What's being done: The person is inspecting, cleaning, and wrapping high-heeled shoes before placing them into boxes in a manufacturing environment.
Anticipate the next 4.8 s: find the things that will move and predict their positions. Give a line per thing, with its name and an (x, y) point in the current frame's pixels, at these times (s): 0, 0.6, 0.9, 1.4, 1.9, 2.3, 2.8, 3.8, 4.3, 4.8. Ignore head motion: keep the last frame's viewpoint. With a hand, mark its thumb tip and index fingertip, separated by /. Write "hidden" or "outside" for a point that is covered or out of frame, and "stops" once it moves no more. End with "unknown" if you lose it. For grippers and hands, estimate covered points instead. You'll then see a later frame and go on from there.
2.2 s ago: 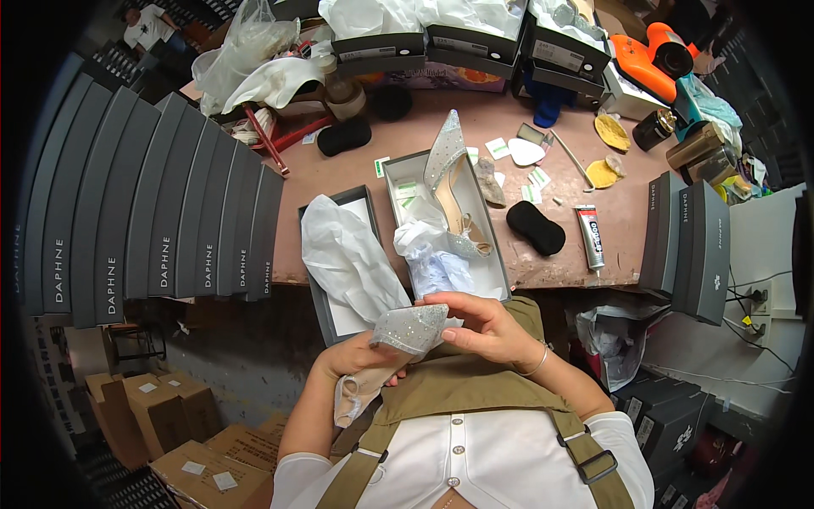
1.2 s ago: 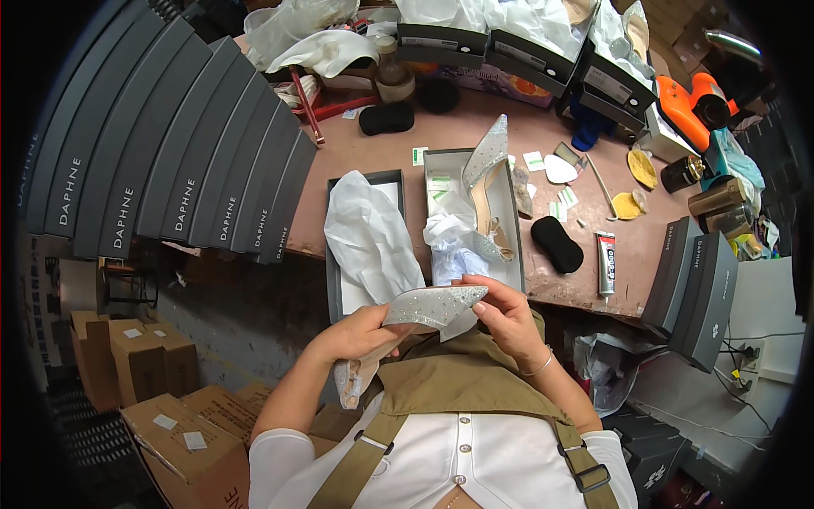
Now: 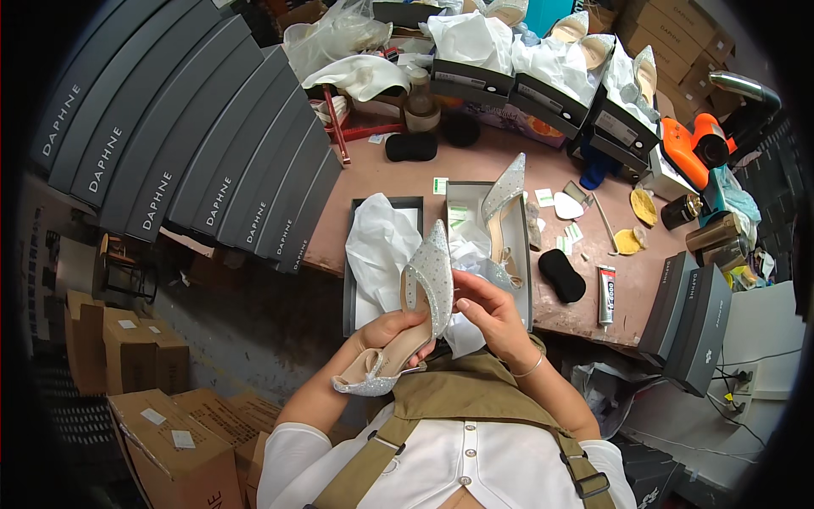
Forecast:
silver glitter high-heeled shoe: (410, 318) (397, 309) (402, 307) (394, 310) (406, 291) (415, 248) (389, 256) (410, 257) (431, 259) (491, 253)
black oval sponge: (561, 275) (561, 275) (561, 275) (561, 275) (561, 275) (557, 271) (494, 315) (551, 272) (548, 288) (548, 288)
left hand: (422, 308)/(440, 329) (415, 278)/(440, 297) (417, 279)/(441, 296) (416, 277)/(444, 293) (405, 290)/(426, 279) (435, 246)/(436, 233) (392, 257)/(414, 239) (409, 297)/(434, 278) (428, 288)/(441, 283) (487, 294)/(490, 293)
right hand: (460, 303)/(450, 273) (455, 356)/(449, 341) (444, 363)/(441, 348) (438, 350)/(435, 338) (482, 328)/(475, 303) (558, 288)/(567, 267) (494, 335)/(485, 316) (548, 280)/(560, 262) (592, 267)/(593, 266) (626, 226)/(643, 236)

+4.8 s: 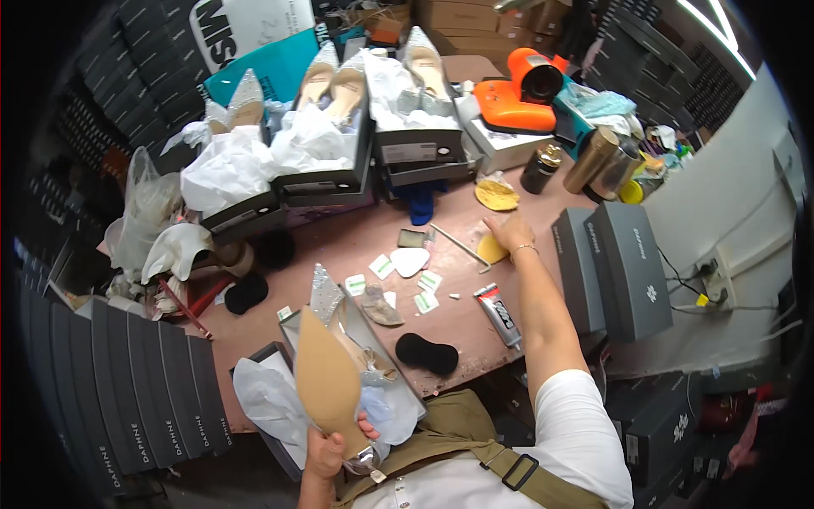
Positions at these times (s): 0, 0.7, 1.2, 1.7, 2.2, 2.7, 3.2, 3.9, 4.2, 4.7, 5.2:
silver glitter high-heeled shoe: (331, 388) (264, 425) (226, 433) (225, 424) (236, 422) (235, 422) (236, 431) (219, 433) (215, 451) (286, 488) (312, 485)
yellow and white cleaning cloth: (493, 244) (352, 322) (210, 244) (248, 248) (208, 230) (211, 237) (203, 236) (218, 273) (238, 372) (319, 492) (311, 463)
clear plastic bottle: (227, 244) (227, 244) (227, 244) (227, 244) (222, 249) (230, 248) (203, 243) (227, 261) (229, 247) stops
left hand: (337, 438)/(359, 413) (319, 429)/(334, 417) (293, 431)/(305, 422) (291, 429)/(302, 422) (302, 429)/(313, 421) (298, 427)/(310, 422) (298, 432)/(309, 426) (289, 443)/(298, 432) (266, 454)/(300, 441) (300, 481)/(354, 462) (308, 489)/(371, 474)
right hand: (489, 224)/(515, 218) (341, 295)/(325, 294) (190, 249)/(190, 235) (237, 248)/(238, 238) (207, 221)/(206, 216) (219, 238)/(213, 226) (201, 222)/(191, 197) (223, 258)/(203, 248) (248, 351)/(230, 334) (350, 481)/(321, 476) (350, 469)/(326, 462)

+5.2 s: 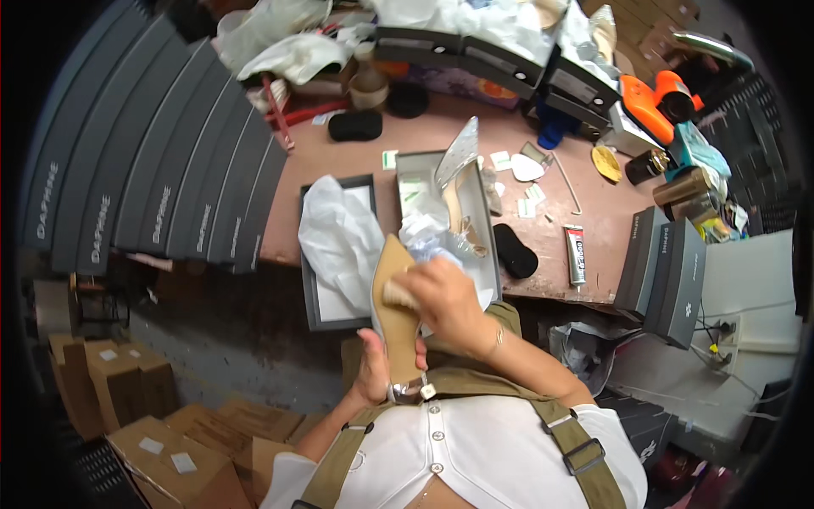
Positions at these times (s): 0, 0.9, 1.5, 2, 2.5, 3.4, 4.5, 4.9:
silver glitter high-heeled shoe: (398, 318) (345, 179) (354, 199) stops
silver glitter high-heeled shoe: (459, 185) (453, 176) (476, 172) (444, 190) (400, 183) (413, 213) (468, 164) (468, 164)
yellow and white cleaning cloth: (401, 294) (435, 222) (502, 240) (521, 249) (577, 201) (594, 204) stops
white tissue paper sheet: (422, 233) (422, 233) (460, 296) (465, 319) (465, 319) (465, 203) (424, 191) (424, 191)
bluish translucent wrapping sheet: hidden hidden hidden hidden hidden hidden (462, 275) (415, 266)
bluish translucent wrapping sheet: hidden hidden hidden hidden hidden hidden (442, 334) (459, 332)
left hand: (353, 336)/(421, 345) (354, 222)/(340, 200) (461, 222)/(462, 214) (446, 226)/(462, 220) (405, 209)/(412, 201) (429, 237)/(428, 217) (446, 277)/(445, 255) (412, 265)/(414, 243)
right hand: (418, 326)/(402, 306) (438, 226)/(438, 213) (494, 237)/(483, 227) (519, 246)/(513, 229) (564, 217)/(581, 187) (454, 257)/(456, 235) (463, 279)/(464, 249) (432, 272)/(440, 269)

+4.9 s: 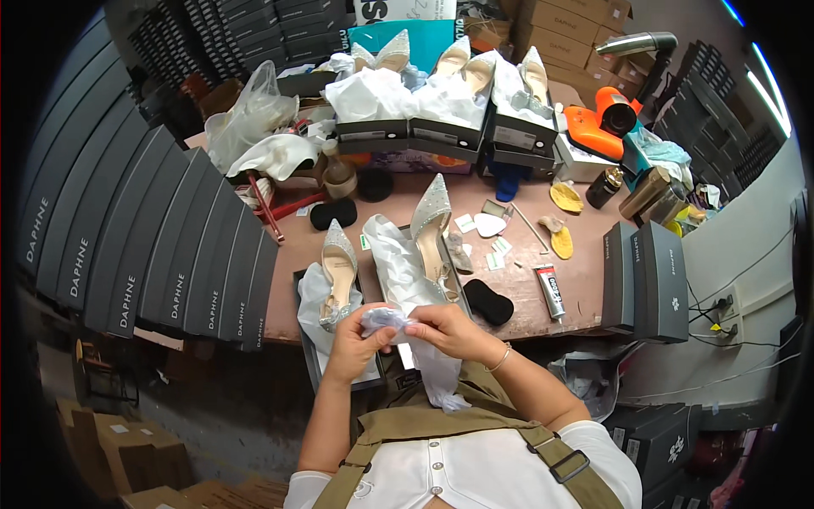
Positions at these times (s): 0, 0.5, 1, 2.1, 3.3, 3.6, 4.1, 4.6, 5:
bluish translucent wrapping sheet: (392, 324) (383, 280) (370, 307) (355, 362) (386, 369) (396, 362) (405, 362) (410, 358) (412, 362)
bluish translucent wrapping sheet: (440, 375) (410, 348) (377, 392) (489, 314) (426, 348) stops
left hand: (389, 324)/(388, 306) (383, 296)/(378, 274) (366, 306)/(367, 303) (275, 352)/(281, 351) (373, 381)/(365, 365) (340, 359)/(335, 350) (293, 363)/(299, 355) (310, 369)/(310, 363) (273, 349)/(304, 350)
right hand: (406, 327)/(415, 324) (403, 295)/(406, 302) (403, 330)/(407, 288) (545, 271)/(533, 266) (421, 350)/(400, 329) (465, 313)/(445, 292) (504, 309)/(498, 296) (512, 313)/(512, 296) (536, 316)/(531, 312)

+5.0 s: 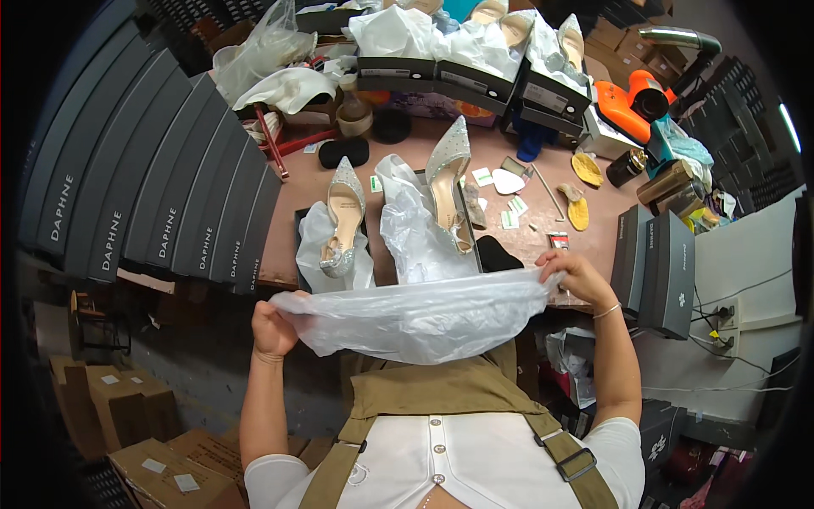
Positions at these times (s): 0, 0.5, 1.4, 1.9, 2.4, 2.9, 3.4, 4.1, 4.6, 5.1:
silver glitter high-heeled shoe: (343, 219) (343, 219) (323, 244) (414, 376) (406, 350) (405, 347) (379, 374) (374, 349) (410, 342) (404, 334)
bluish translucent wrapping sheet: (417, 317) (402, 317) (471, 194) (405, 310) (409, 288) (433, 306) (439, 294) (435, 291) (381, 263) (395, 291)
left hand: (268, 292)/(301, 295) (292, 315)/(306, 300) (321, 272)/(329, 229) (395, 318)/(426, 304) (417, 329)/(424, 309) (407, 333)/(404, 302) (398, 314)/(396, 278) (390, 301)/(382, 269) (392, 293)/(365, 271) (384, 298)/(369, 263)
right hand: (549, 284)/(544, 279) (440, 313)/(448, 298) (515, 228)/(495, 187) (442, 347)/(425, 323) (455, 296)/(443, 288) (460, 276)/(449, 272) (433, 339)/(434, 332) (448, 280)/(455, 276) (372, 284)/(379, 279) (441, 349)/(414, 310)

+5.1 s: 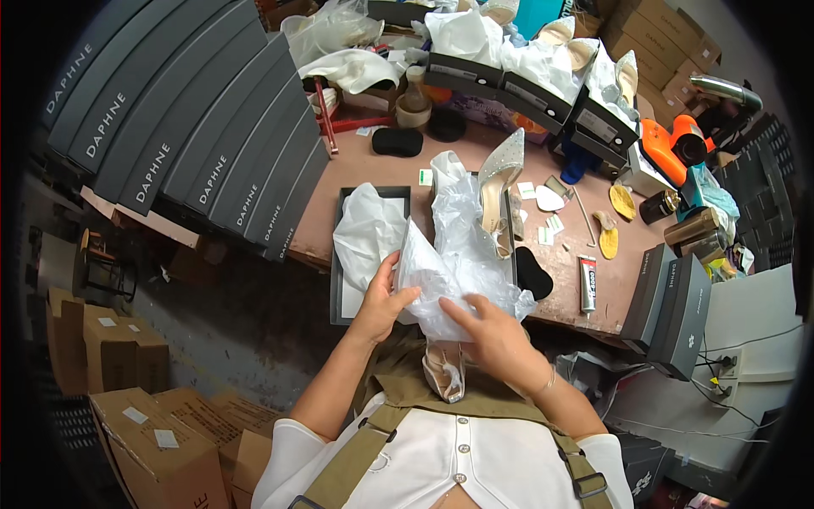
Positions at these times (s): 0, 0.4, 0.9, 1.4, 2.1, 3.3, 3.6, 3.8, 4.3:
silver glitter high-heeled shoe: (436, 324) (405, 322) (429, 310) (451, 315) (409, 216) stops
bluish translucent wrapping sheet: (430, 282) (408, 276) (409, 254) (423, 257) (400, 199) stops
bluish translucent wrapping sheet: (493, 277) (493, 277) (493, 277) (493, 277) (502, 283) (447, 284) (458, 293) stops
left hand: (420, 287)/(409, 251) (403, 283)/(393, 255) (418, 282)/(395, 253) (431, 285)/(401, 244) (447, 229)/(434, 180) (336, 275)/(335, 270) (345, 292)/(344, 286) (344, 277)/(345, 269) (347, 282)/(353, 272)
right hand: (467, 347)/(449, 303) (427, 333)/(423, 310) (431, 267)/(429, 237) (443, 281)/(444, 245) (438, 292)/(436, 263) (533, 288)/(536, 280) (551, 275)/(552, 268) (566, 286)/(565, 280) (571, 309)/(565, 301)

